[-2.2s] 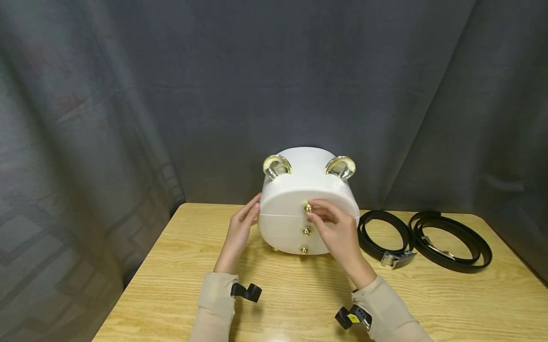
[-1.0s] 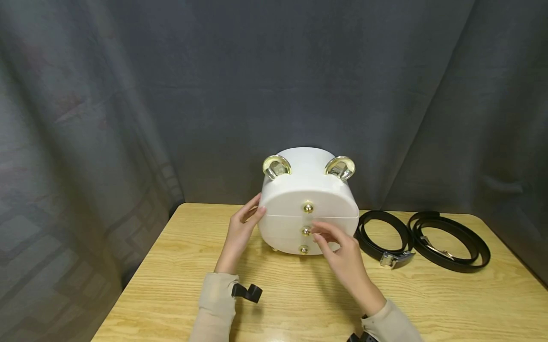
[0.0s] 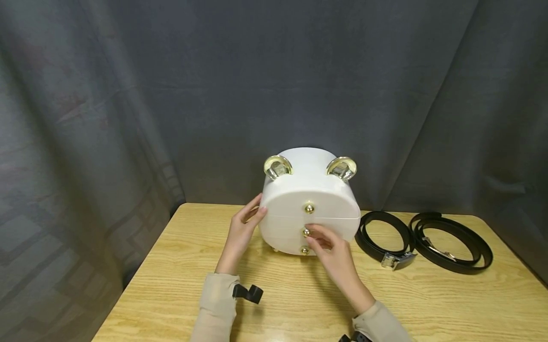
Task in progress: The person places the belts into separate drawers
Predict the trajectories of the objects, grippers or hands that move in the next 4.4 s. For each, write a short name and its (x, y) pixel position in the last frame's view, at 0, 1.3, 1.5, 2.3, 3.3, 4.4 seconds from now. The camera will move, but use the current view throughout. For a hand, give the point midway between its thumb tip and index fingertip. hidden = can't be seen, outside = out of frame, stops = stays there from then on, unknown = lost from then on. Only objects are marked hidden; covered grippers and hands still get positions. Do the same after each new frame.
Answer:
white rectangular middle drawer with gold knob: (305, 228) (306, 231) (307, 233) (309, 237) (311, 244) (312, 250)
right hand: (309, 235) (307, 238) (307, 239) (308, 249) (312, 263) (312, 272)

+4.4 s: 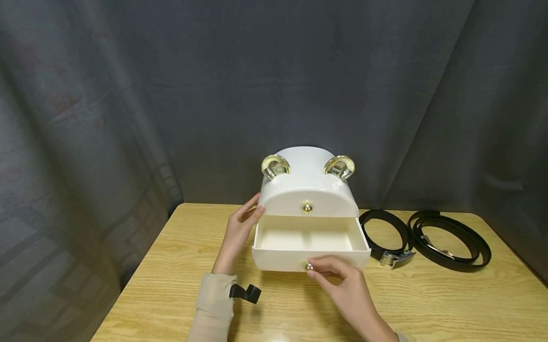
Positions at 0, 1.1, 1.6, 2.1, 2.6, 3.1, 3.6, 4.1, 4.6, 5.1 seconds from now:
right hand: (311, 272) (309, 281) (317, 285) (344, 288) (369, 290) (391, 277) (398, 265) (396, 255) (389, 260) (391, 261)

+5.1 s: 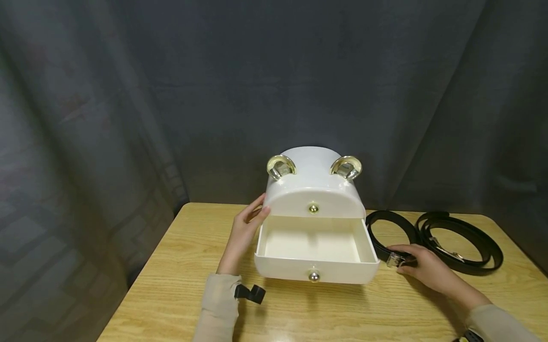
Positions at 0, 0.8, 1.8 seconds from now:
right hand: (398, 263) (396, 264) (411, 255)

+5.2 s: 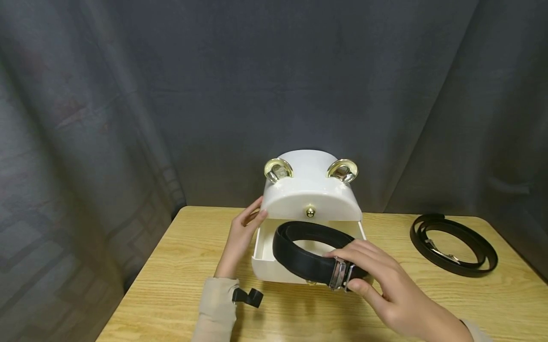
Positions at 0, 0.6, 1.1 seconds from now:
coiled black belt with wide silver buckle: (320, 255) (311, 247) (310, 245)
right hand: (338, 271) (326, 256) (321, 250)

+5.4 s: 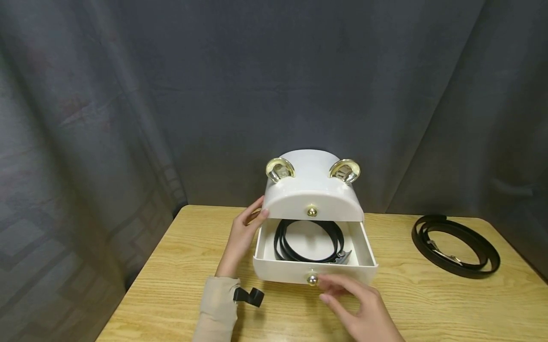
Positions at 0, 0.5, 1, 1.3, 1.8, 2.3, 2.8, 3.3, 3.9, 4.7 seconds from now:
white rectangular middle drawer with gold knob: (313, 266) (313, 266) (313, 265) (312, 263) (312, 257) (311, 248) (311, 241) (310, 237) (310, 234) (310, 231)
right hand: (323, 292) (316, 289) (315, 286) (314, 283) (314, 274) (313, 265) (313, 258) (313, 251) (312, 246) (311, 239)

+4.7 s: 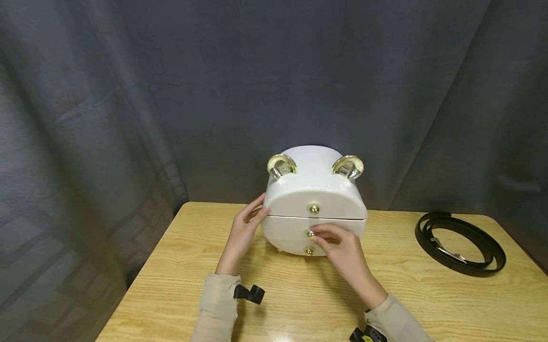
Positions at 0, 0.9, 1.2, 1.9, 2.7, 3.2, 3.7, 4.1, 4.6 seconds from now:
right hand: (313, 236) (314, 234) (314, 234) (318, 246) (313, 257) (311, 254) (309, 254) (309, 257) (310, 263)

